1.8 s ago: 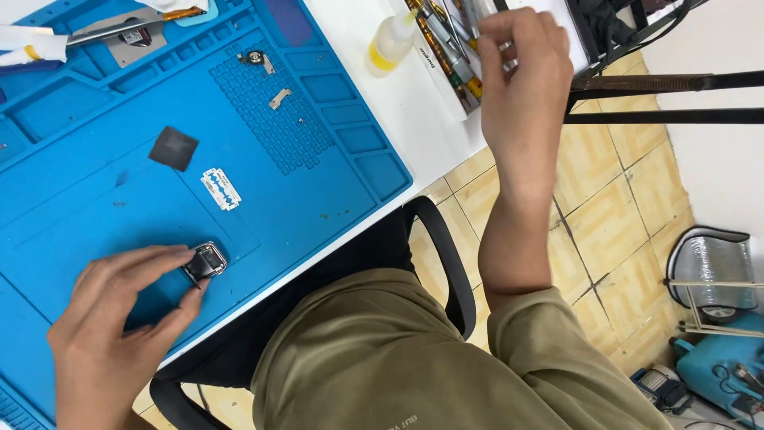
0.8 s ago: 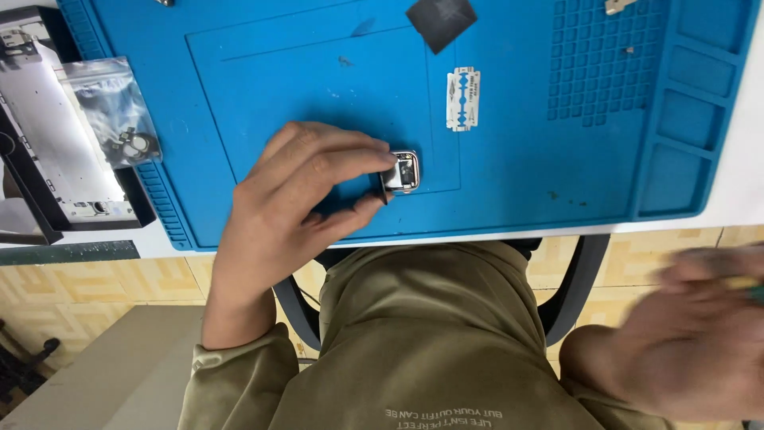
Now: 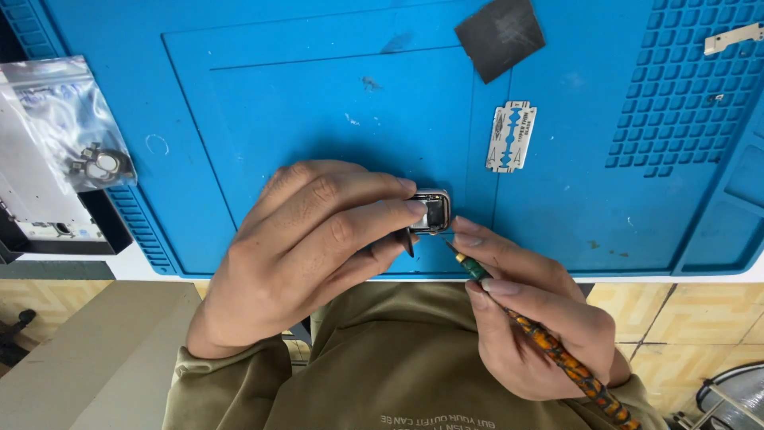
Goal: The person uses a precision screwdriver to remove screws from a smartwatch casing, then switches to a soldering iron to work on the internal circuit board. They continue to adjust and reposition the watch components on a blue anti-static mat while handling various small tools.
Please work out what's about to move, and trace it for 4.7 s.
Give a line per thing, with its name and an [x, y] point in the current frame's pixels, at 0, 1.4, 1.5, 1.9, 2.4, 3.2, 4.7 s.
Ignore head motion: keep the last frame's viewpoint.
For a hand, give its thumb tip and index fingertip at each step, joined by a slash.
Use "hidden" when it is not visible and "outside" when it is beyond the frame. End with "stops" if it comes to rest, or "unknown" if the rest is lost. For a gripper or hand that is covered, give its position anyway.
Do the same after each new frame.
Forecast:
opened smartwatch: [427, 213] [432, 215] [433, 213] [434, 214] [432, 218] [430, 227] [420, 226]
orange patterned precision knife: [552, 346] [560, 332] [560, 332] [555, 339] [552, 340] [478, 315] [533, 267]
left hand: [405, 252]/[417, 208] [407, 249]/[418, 209] [410, 247]/[421, 211] [413, 245]/[418, 212] [413, 245]/[417, 218] [413, 267]/[419, 230] [404, 265]/[399, 233]
right hand: [477, 297]/[491, 283] [475, 300]/[484, 268] [475, 300]/[484, 268] [470, 299]/[482, 269] [466, 303]/[480, 274] [413, 251]/[463, 298] [431, 235]/[472, 255]

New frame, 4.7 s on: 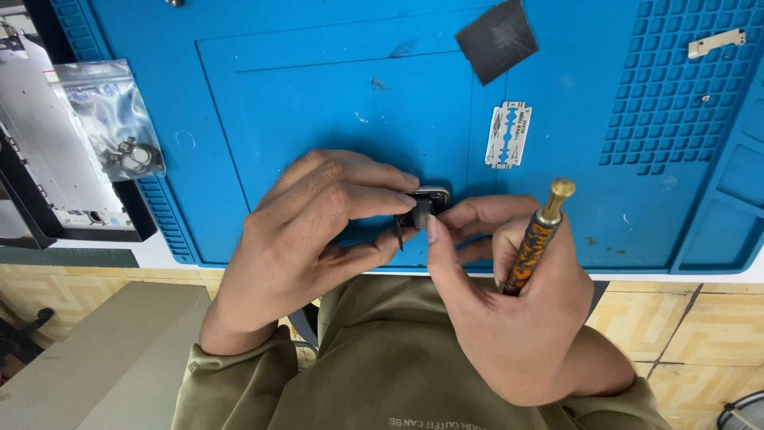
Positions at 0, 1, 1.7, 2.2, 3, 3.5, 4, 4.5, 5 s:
opened smartwatch: [425, 208] [430, 205] [403, 372] outside outside [355, 422] [449, 273] [461, 250] [451, 240]
orange patterned precision knife: [531, 248] [551, 258] outside hidden outside outside outside hidden hidden
left hand: [409, 241]/[405, 210] [418, 227]/[409, 206] [370, 402]/[356, 392] outside outside outside [406, 302]/[446, 261] [415, 281]/[465, 243] [403, 273]/[453, 231]
right hand: [436, 219]/[474, 238] [459, 244]/[500, 185] [436, 381]/[549, 413] outside outside [424, 413]/[513, 425] outside/[719, 424] outside unknown

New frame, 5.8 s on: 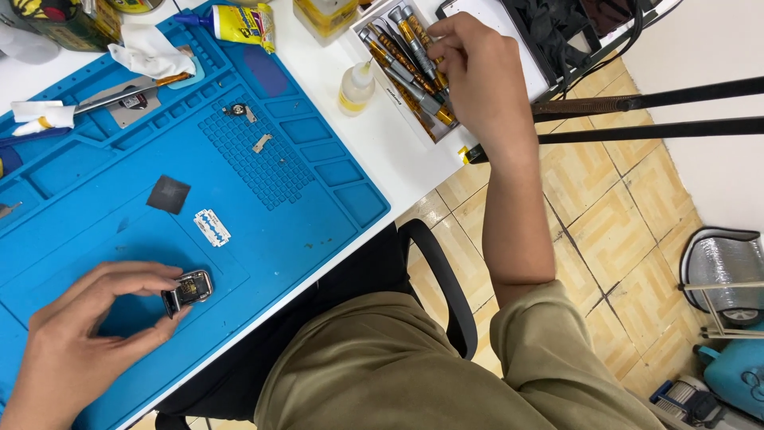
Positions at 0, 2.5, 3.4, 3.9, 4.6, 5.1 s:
opened smartwatch: [189, 290] [110, 306] [160, 290] [347, 356] [157, 338] [135, 323]
silver and yellow precision screwdriver: hidden hidden hidden hidden [356, 201] [92, 318]
left hand: [178, 328]/[175, 284] [124, 315]/[92, 302] [143, 322]/[144, 286] [349, 356]/[342, 343] [179, 358]/[159, 339] [146, 340]/[122, 320]
right hand: [462, 53]/[432, 35] [381, 98]/[391, 98] [389, 71]/[387, 56] unknown

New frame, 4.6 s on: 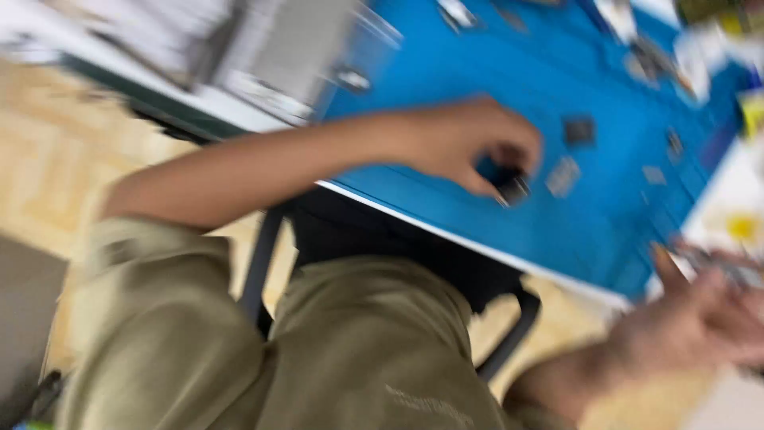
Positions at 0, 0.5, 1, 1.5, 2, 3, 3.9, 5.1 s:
opened smartwatch: [510, 185] [492, 153] [486, 150] [489, 149] [508, 154] [492, 148] [493, 146] [508, 153]
silver and yellow precision screwdriver: [722, 263] [578, 145] [558, 150] [529, 155] [584, 148] [546, 144] [575, 150] [717, 189]
left hand: [495, 211]/[519, 189] [474, 168]/[497, 143] [474, 160]/[489, 139] [479, 162]/[494, 139] [478, 170]/[514, 140] [482, 160]/[492, 136] [478, 156]/[487, 138] [479, 160]/[514, 135]
right hand: [689, 216]/outside [554, 146]/[621, 130] [536, 152]/[594, 137] [507, 152]/[544, 150] [541, 168]/[612, 146] [510, 152]/[575, 140] [538, 149]/[620, 140] [675, 178]/outside

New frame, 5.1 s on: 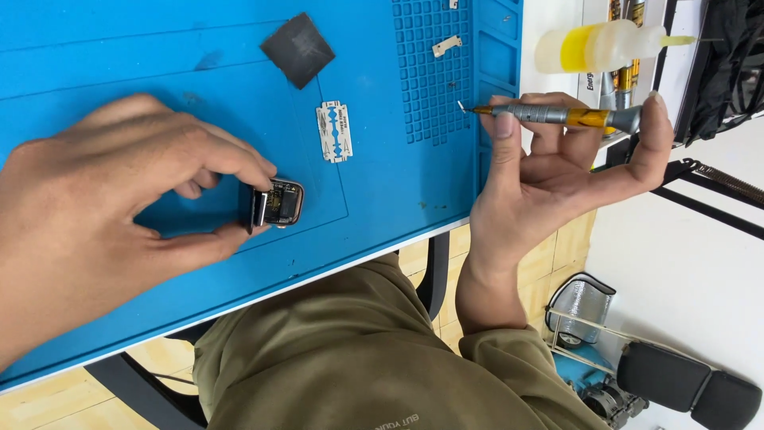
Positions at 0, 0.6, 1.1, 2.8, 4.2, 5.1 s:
opened smartwatch: [277, 203] [274, 203] [279, 202] [276, 173] [275, 231] [325, 212]
silver and yellow precision screwdriver: [561, 116] [508, 175] [491, 195] hidden hidden hidden
left hand: [244, 235]/[263, 180] [238, 238]/[258, 183] [247, 241]/[265, 178] [257, 201]/[258, 167] [252, 269]/[243, 220] [307, 246]/[319, 199]
right hand: [509, 110]/[654, 119] [467, 144]/[470, 120] [458, 162]/[461, 142] [458, 213]/[470, 198] [295, 267]/[297, 198] [667, 72]/[677, 72]

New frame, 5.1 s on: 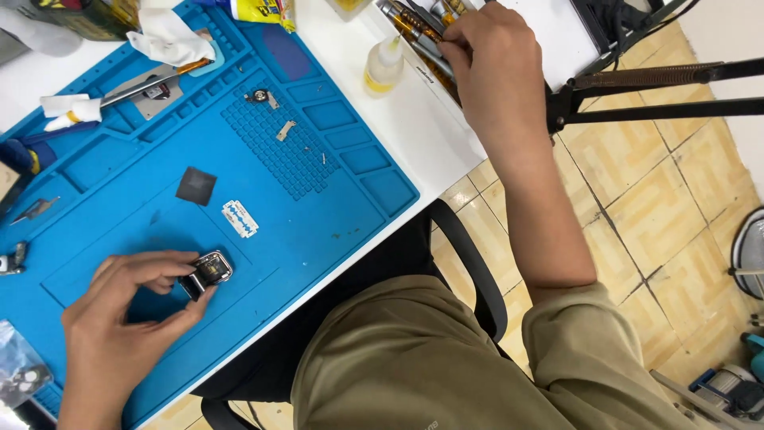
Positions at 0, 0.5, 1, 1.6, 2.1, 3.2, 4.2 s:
opened smartwatch: [208, 272] [197, 266] [189, 271] [206, 271] [189, 267] [184, 258] [186, 258]
orange patterned precision knife: hidden hidden hidden hidden [362, 316] [231, 289] [230, 288]
left hand: [209, 296]/[190, 267] [204, 283]/[178, 267] [195, 286]/[170, 269] [209, 292]/[188, 266] [194, 281]/[168, 267] [182, 269]/[170, 261] [185, 270]/[172, 260]
right hand: [448, 47]/[450, 44] [413, 53]/[433, 54] [541, 61]/[543, 84] outside/[495, 39] [337, 296]/[332, 288] [212, 289]/[202, 285] [214, 290]/[205, 286]

